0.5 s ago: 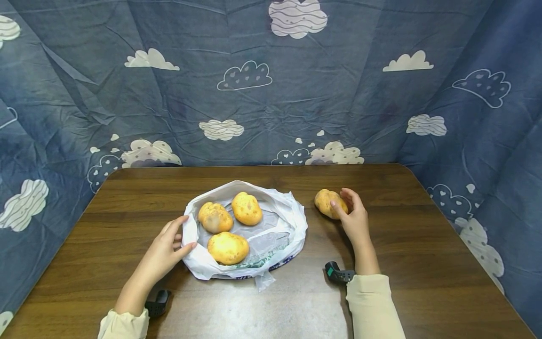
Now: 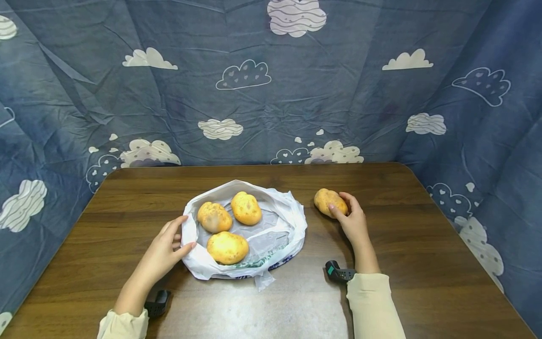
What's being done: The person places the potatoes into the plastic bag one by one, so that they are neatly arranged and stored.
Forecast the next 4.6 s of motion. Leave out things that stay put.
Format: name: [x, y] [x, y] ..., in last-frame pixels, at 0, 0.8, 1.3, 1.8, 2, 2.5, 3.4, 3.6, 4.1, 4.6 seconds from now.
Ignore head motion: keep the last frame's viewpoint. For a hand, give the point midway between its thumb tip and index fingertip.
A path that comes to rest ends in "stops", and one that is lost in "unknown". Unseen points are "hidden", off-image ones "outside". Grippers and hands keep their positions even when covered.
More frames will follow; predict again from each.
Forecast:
yellow-brown potato: [330, 203] [330, 203] [329, 200] [325, 196] [322, 195] [305, 196] [269, 216] [265, 223] [264, 230] [265, 232]
right hand: [342, 199] [342, 198] [341, 197] [338, 194] [335, 192] [318, 193] [280, 212] [277, 217] [274, 224] [274, 227]

